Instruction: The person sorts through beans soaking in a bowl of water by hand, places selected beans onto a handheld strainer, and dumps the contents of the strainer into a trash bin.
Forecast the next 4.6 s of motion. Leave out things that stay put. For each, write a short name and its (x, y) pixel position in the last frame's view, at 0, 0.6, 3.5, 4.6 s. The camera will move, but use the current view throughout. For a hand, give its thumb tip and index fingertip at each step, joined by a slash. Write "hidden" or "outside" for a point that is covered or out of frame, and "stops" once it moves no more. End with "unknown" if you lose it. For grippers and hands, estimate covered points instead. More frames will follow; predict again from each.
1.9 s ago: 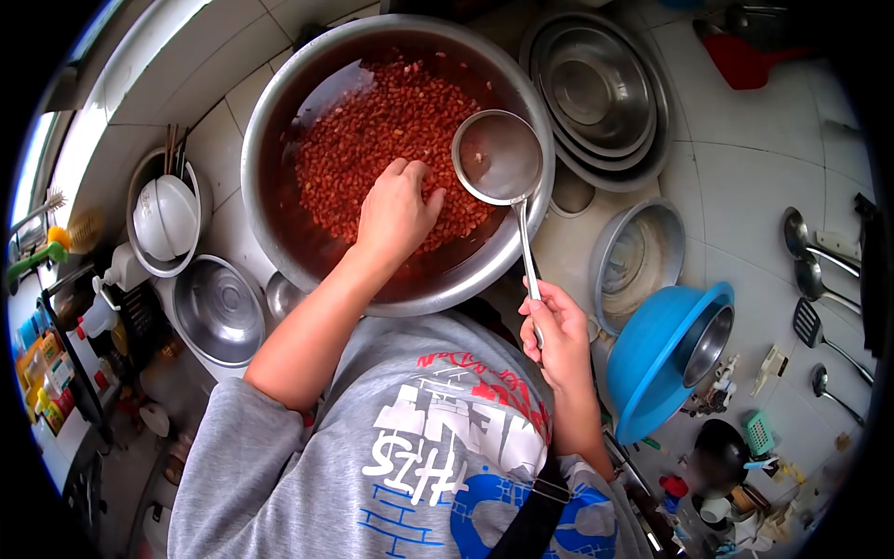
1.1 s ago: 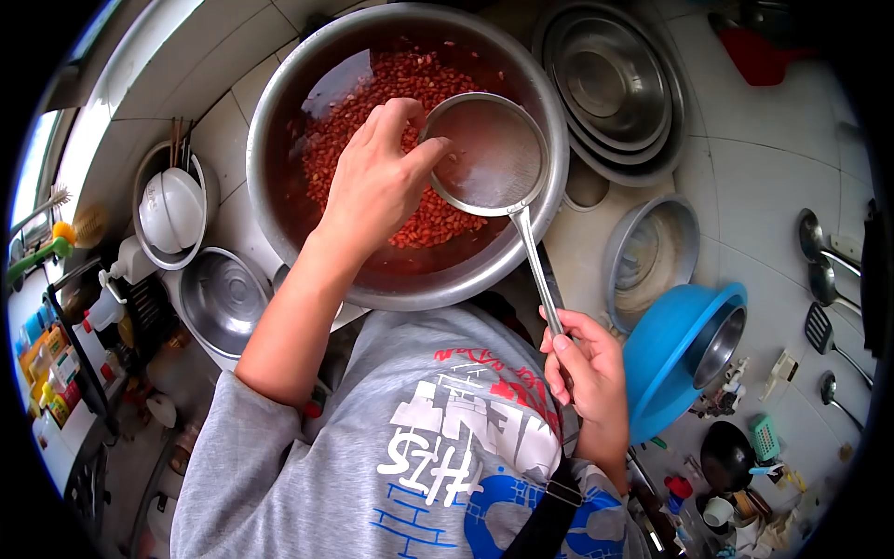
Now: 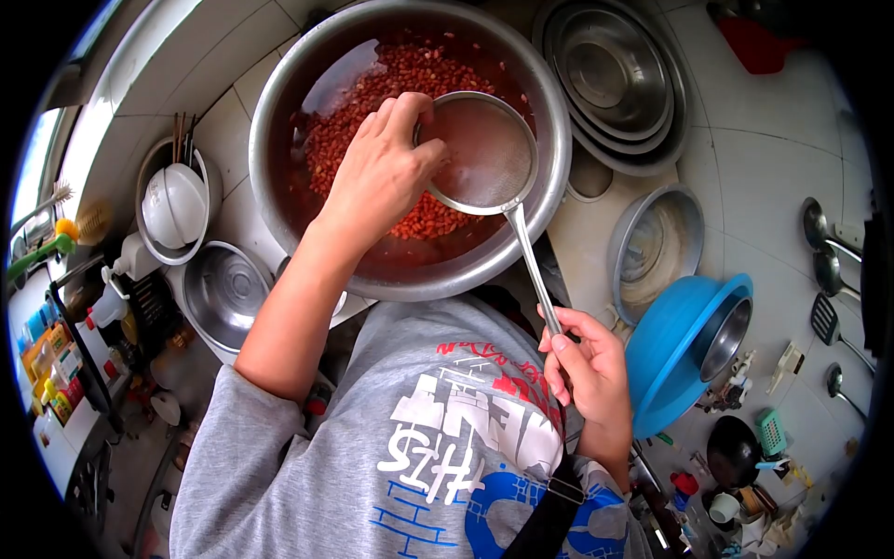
left hand: (435, 167)/(440, 154) (427, 169)/(430, 156) (425, 165)/(431, 161) (403, 181)/(417, 165)

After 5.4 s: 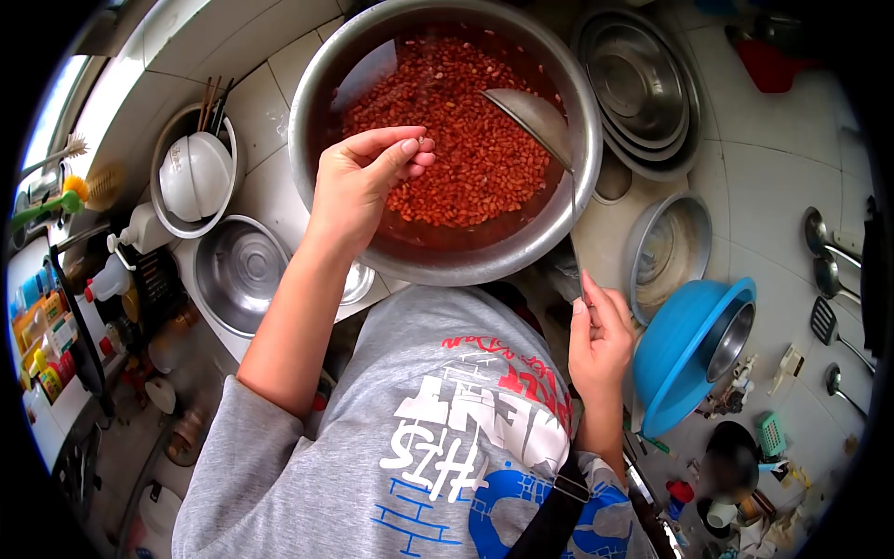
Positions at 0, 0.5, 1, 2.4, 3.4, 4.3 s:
metal mesh strainer with long handle: (536, 124) (548, 122) (493, 172) (487, 168) (500, 166) (469, 176)
right hand: (580, 304)/(583, 272) (593, 300)/(597, 275) (550, 308)/(544, 289) (538, 308)/(531, 290) (553, 307)/(547, 289) (537, 311)/(530, 293)

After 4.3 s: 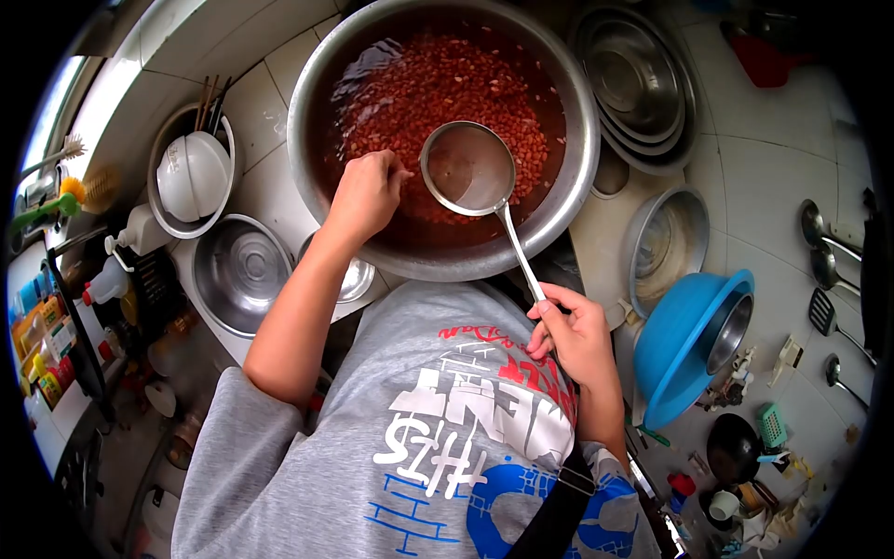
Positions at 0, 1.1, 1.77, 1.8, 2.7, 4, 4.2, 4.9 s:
metal mesh strainer with long handle: (469, 172) (467, 173) (468, 172) (468, 172) (468, 177) (494, 191) (529, 218) (596, 448)
left hand: (403, 173)/(395, 174) (413, 167)/(405, 172) (427, 167)/(423, 159) (431, 170)/(429, 161) (427, 176)/(434, 163) (420, 157)/(421, 144) (461, 180)/(460, 176) (595, 436)/(594, 427)
right hand: (539, 304)/(531, 288) (541, 305)/(531, 288) (542, 307)/(531, 291) (542, 307)/(530, 292) (541, 306)/(528, 293) (566, 341)/(552, 324) (582, 373)/(569, 355) (554, 508)/(551, 498)

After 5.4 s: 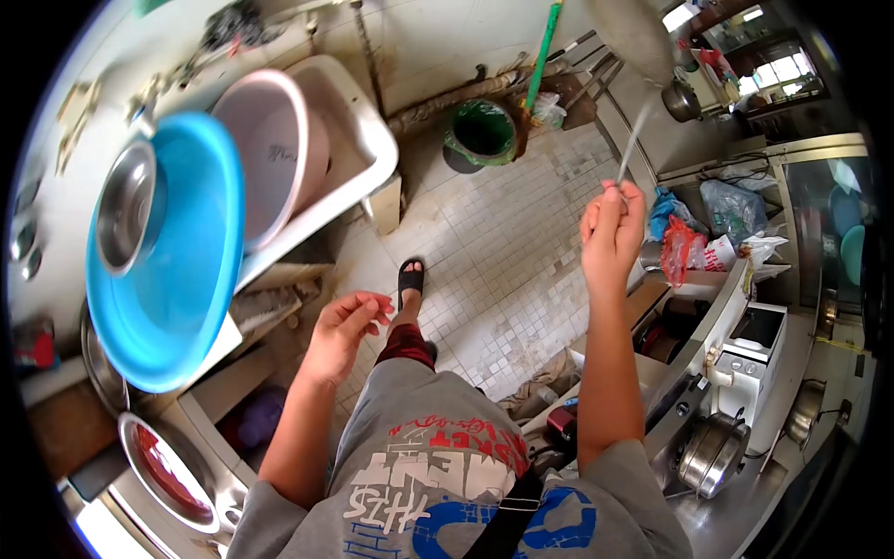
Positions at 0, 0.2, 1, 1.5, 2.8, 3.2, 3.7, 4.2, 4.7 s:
metal mesh strainer with long handle: (636, 42) (593, 35) (545, 45) (492, 105) (115, 453) (112, 439) (110, 427) (134, 442) (141, 444)
left hand: (373, 303)/(387, 304) (404, 249)/(414, 252) (434, 205)/(441, 210) (423, 320)/(432, 319) (188, 503)/(185, 500) (170, 466)/(169, 471) (166, 466)/(163, 468) (162, 467)/(157, 463) (171, 474)/(166, 470)
right hand: (610, 194)/(596, 188) (558, 124)/(558, 130) (560, 121)/(550, 139) (560, 258)/(563, 293) (159, 477)/(167, 479) (144, 452)/(152, 453) (137, 446)/(144, 445) (150, 455)/(155, 450) (155, 455)/(159, 450)

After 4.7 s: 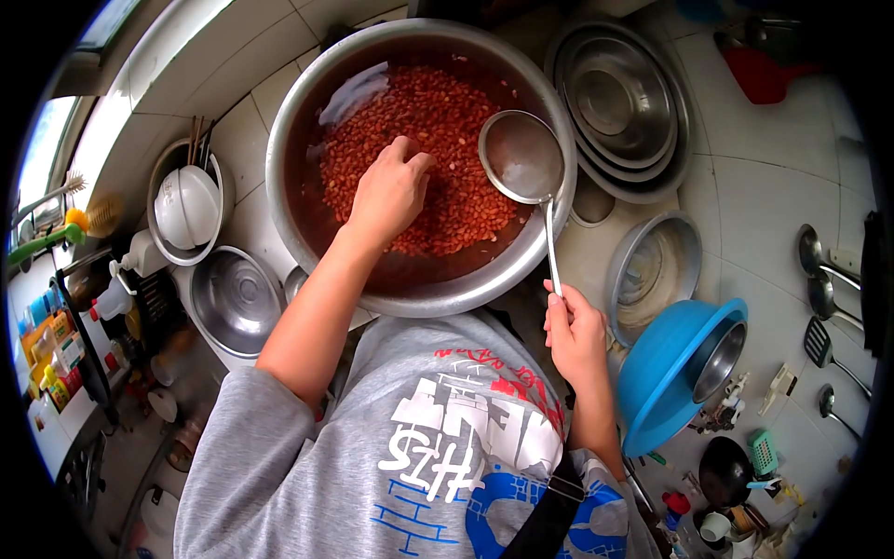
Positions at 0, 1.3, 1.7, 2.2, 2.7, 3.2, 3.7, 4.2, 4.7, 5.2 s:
metal mesh strainer with long handle: (522, 159) (488, 178) (486, 180) (475, 188) (471, 193) (477, 191) (474, 189) (468, 196) stops
left hand: (422, 175)/(430, 160) (440, 187)/(430, 185) (420, 183)/(411, 179) (439, 195)/(448, 181) (417, 202)/(433, 185) (386, 197)/(396, 179) (378, 194)/(386, 170) (421, 208)/(440, 180) (368, 196)/(382, 174) (378, 229)/(381, 214)
right hand: (551, 296)/(545, 288) (531, 311)/(523, 302) (532, 313)/(522, 305) (524, 317)/(513, 309) (523, 321)/(510, 314) stops

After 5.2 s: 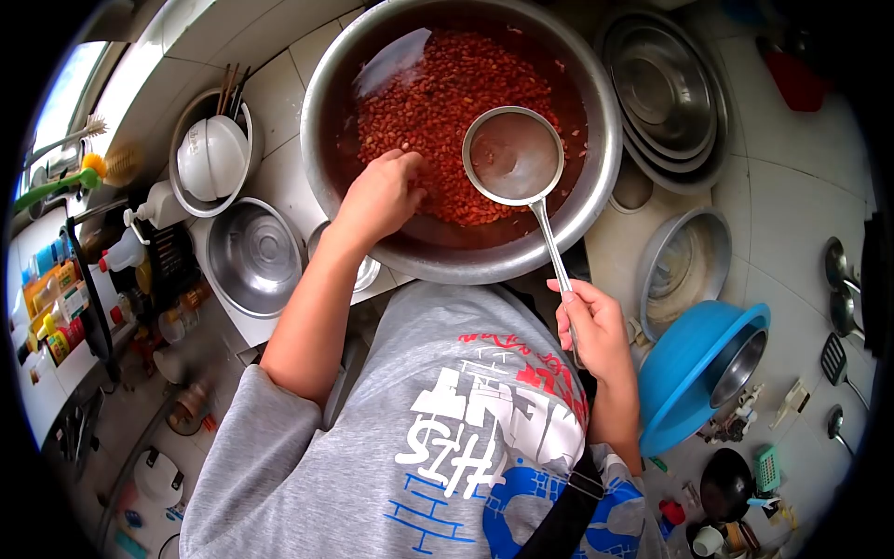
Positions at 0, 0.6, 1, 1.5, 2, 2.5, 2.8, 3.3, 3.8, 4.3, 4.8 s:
metal mesh strainer with long handle: (513, 161) (517, 161) (517, 160) (516, 159) (559, 133) (634, 132) (642, 137) (656, 146) (632, 147) (523, 163) (448, 213)
left hand: (416, 188)/(420, 172) (445, 173)/(452, 172) (443, 171)/(456, 160) (394, 148)/(407, 128) (392, 137)/(381, 129) (414, 140)/(405, 127) (440, 135)/(442, 130) (494, 136)/(500, 139) (523, 129)/(529, 131) (444, 106)/(457, 104) (409, 154)/(407, 166)

